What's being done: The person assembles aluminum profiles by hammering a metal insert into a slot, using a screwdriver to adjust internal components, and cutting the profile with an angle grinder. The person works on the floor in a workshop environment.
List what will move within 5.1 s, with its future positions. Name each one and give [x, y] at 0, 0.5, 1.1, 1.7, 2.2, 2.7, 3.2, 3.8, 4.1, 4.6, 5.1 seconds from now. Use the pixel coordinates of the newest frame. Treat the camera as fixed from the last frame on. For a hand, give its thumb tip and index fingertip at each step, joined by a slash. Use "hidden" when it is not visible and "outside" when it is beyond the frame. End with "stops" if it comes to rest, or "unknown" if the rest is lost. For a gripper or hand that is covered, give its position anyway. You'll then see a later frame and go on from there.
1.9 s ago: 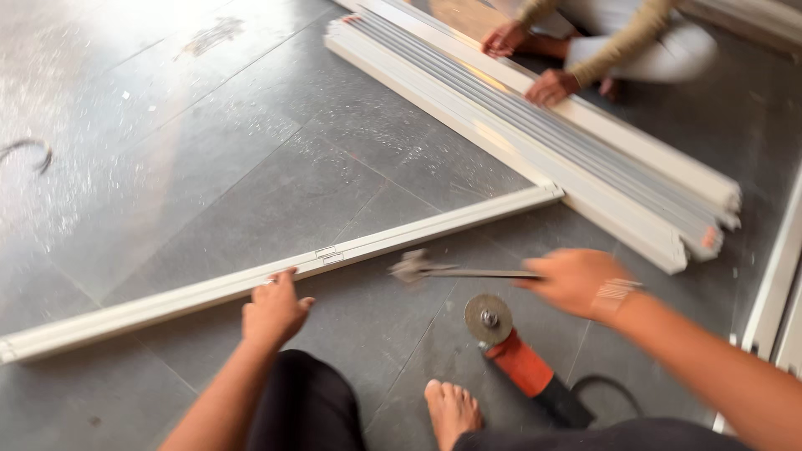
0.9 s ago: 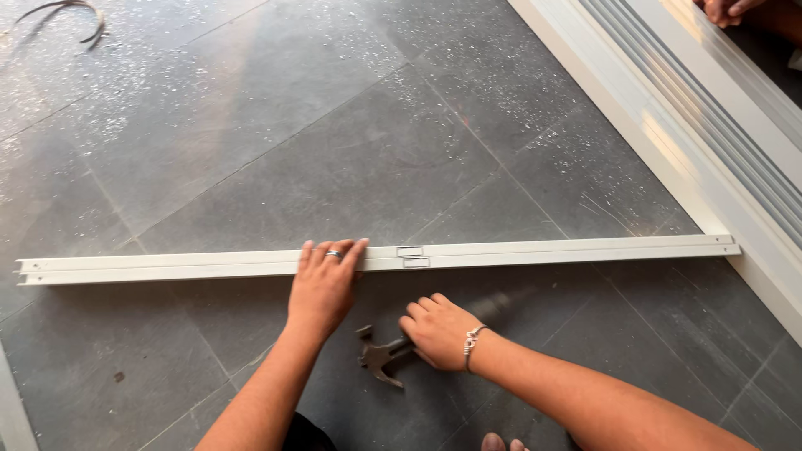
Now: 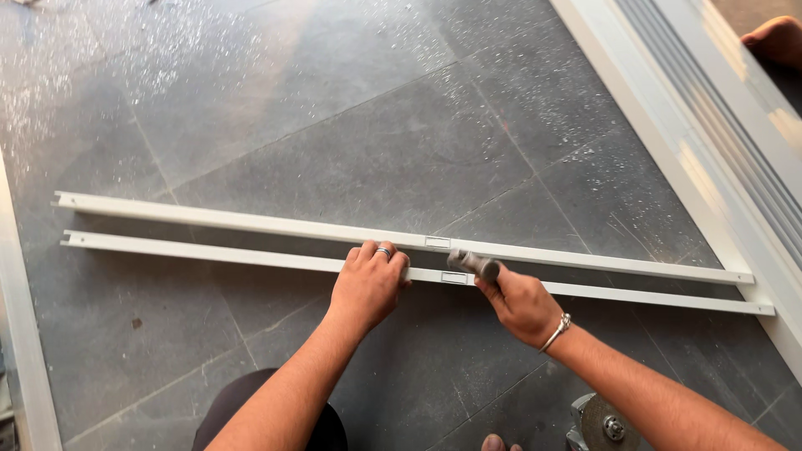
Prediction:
claw hammer: [480, 267] [479, 275] [494, 271] [477, 276] [478, 271] [470, 269] [473, 264] [511, 326] [546, 330] [568, 342] [586, 325]
left hand: [405, 282]/[398, 265] [413, 278]/[405, 263] [410, 276]/[402, 262] [410, 277]/[404, 260] [410, 274]/[403, 260] [406, 274]/[402, 261] [409, 275]/[401, 256] [360, 272]/[356, 253] [359, 270]/[348, 274] [375, 286]/[368, 276] [374, 281]/[365, 262]
right hand: [480, 281]/[484, 276] [485, 290]/[493, 287] [487, 284]/[492, 280] [481, 286]/[487, 275] [485, 287]/[493, 281] [481, 286]/[490, 277] [481, 280]/[490, 277] [523, 332]/[520, 312] [562, 342]/[558, 319] [577, 351]/[588, 327] [618, 330]/[613, 319]

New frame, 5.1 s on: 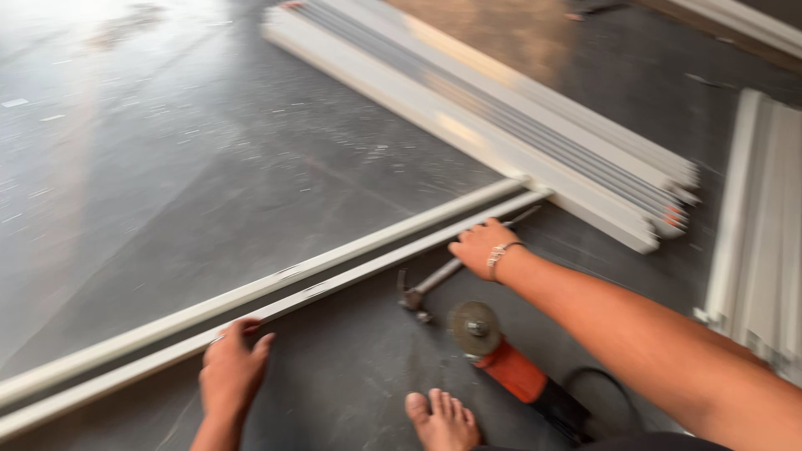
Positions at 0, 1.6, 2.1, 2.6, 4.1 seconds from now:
claw hammer: [445, 271] [552, 291] [552, 291] [552, 291] [408, 248]
green-handled screwdriver: hidden hidden hidden [529, 262] [321, 286]
right hand: [471, 261]/[465, 255] outside unknown

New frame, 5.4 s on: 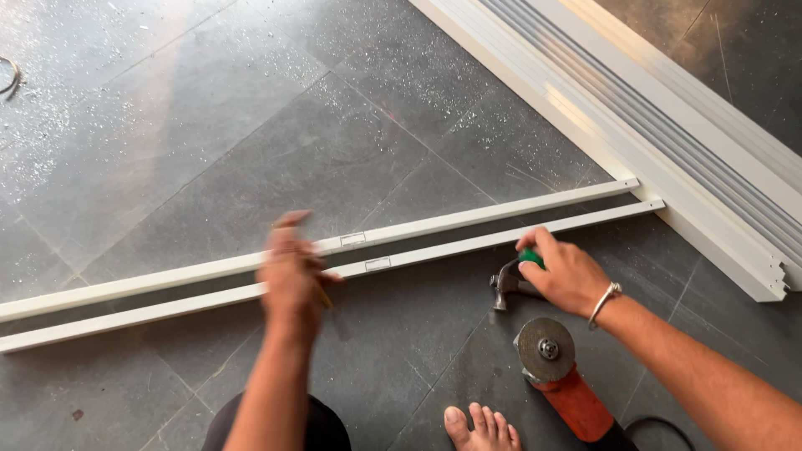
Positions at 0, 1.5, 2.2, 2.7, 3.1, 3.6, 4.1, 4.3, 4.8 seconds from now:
claw hammer: [514, 284] [514, 284] [585, 233] [530, 127] [472, 152] [509, 175] [551, 69] [561, 43] outside
green-handled screwdriver: [529, 258] [401, 261] [271, 272] [326, 214] [343, 211] [392, 202] [408, 198] [400, 196] [412, 190]
left hand: [298, 231]/[314, 221] [423, 282]/[406, 256] [295, 215]/[278, 259] [362, 164]/[342, 210] [380, 174]/[358, 220] [429, 202]/[395, 217] [434, 208]/[412, 215] [427, 207]/[407, 213] [438, 202]/[418, 207]
right hand: [515, 260]/[516, 246] [482, 235]/[466, 240] [603, 262]/[618, 247] [546, 157]/[570, 139] [492, 181]/[513, 171] [530, 211]/[544, 212] [546, 143]/[556, 143] [541, 105]/[558, 114] [605, 84]/[602, 142]

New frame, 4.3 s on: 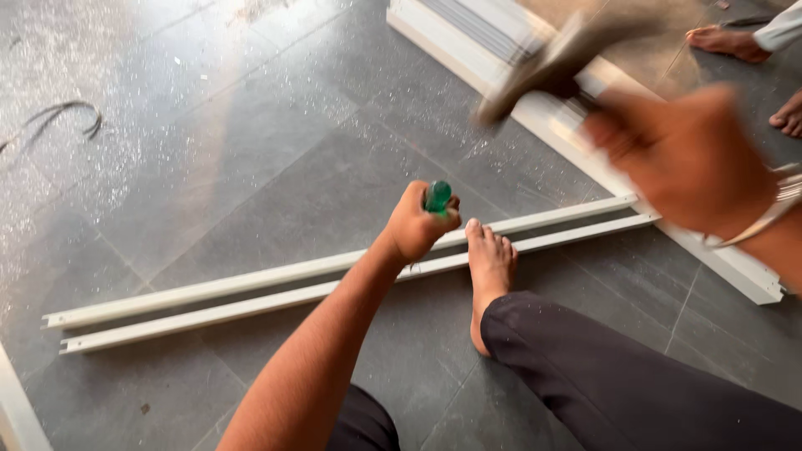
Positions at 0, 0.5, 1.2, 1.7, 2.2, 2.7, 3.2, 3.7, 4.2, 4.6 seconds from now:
claw hammer: [570, 81] [677, 20] [568, 109] [566, 115] [569, 79] [685, 117] [552, 91] [577, 63] [582, 107] [557, 136]
green-handled screwdriver: [434, 207] [443, 202] [437, 197] [438, 199] [441, 200] [438, 199] [442, 199] [447, 204] [464, 221] [463, 216]
left hand: [456, 216]/[439, 221] [464, 213]/[447, 218] [454, 208]/[434, 215] [456, 211]/[436, 217] [459, 212]/[443, 218] [456, 211]/[437, 216] [458, 210]/[442, 217] [462, 218]/[448, 220] [476, 237]/[459, 239] [477, 233]/[457, 235]
right hand: [556, 123]/[567, 130] [599, 106]/[600, 148] [572, 142]/[584, 158] [571, 152]/[583, 166] [584, 133]/[591, 139] [632, 61]/[605, 82] [549, 161]/[562, 170] [586, 117]/[591, 149] [588, 151]/[594, 178] [561, 172]/[564, 171]

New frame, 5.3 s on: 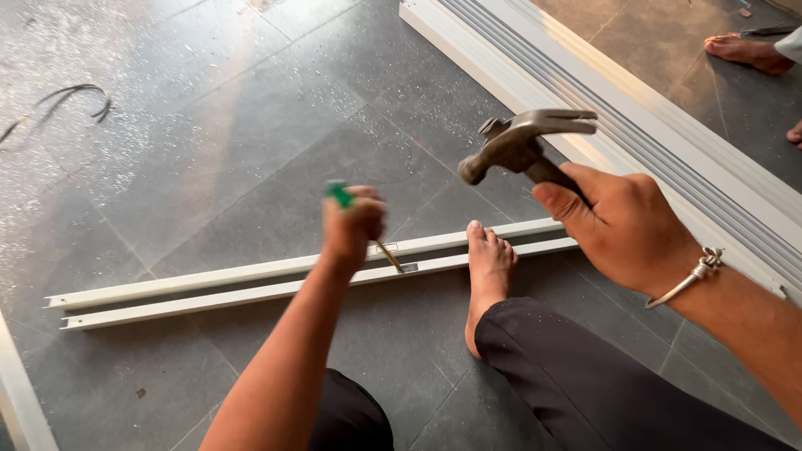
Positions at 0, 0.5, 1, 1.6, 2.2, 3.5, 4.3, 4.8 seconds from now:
claw hammer: [539, 165] [514, 159] [512, 150] [512, 142] [595, 23] outside [596, 17] outside
green-handled screwdriver: [358, 220] [374, 193] [393, 186] [414, 187] [422, 191] [409, 191] [416, 188] [416, 181]
left hand: [375, 205]/[362, 219] [396, 190]/[380, 207] [414, 194]/[391, 203] [431, 202]/[413, 207] [434, 208]/[412, 206] [426, 204]/[407, 205] [432, 203]/[415, 204] [431, 194]/[411, 196]
right hand: [546, 198]/[565, 208] [516, 185]/[537, 192] [513, 177]/[534, 184] [519, 168]/[539, 180] [567, 95]/[579, 131] [551, 69]/[561, 108] [567, 107]/[576, 128] [583, 86]/[569, 97]

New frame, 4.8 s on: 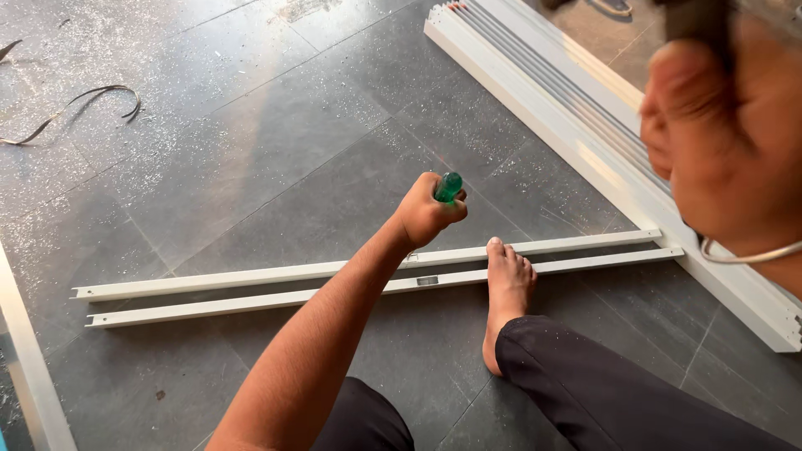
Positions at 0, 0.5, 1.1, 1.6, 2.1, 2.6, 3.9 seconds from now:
claw hammer: [695, 23] [631, 56] [564, 143] [523, 148] [564, 59] [608, 103] [660, 125]
green-handled screwdriver: [444, 197] [445, 197] [437, 202] [444, 208] [445, 198] [453, 202] [450, 220]
left hand: [458, 210]/[438, 212] [458, 214]/[442, 217] [452, 219]/[432, 220] [456, 222]/[442, 224] [457, 216]/[442, 220] [463, 217]/[447, 220] [458, 235]/[441, 237]
right hand: [636, 124]/[615, 130] [592, 123]/[597, 146] [563, 177]/[575, 198] [531, 162]/[555, 161] [589, 111]/[609, 141] [601, 141]/[609, 174] [595, 170]/[598, 184]

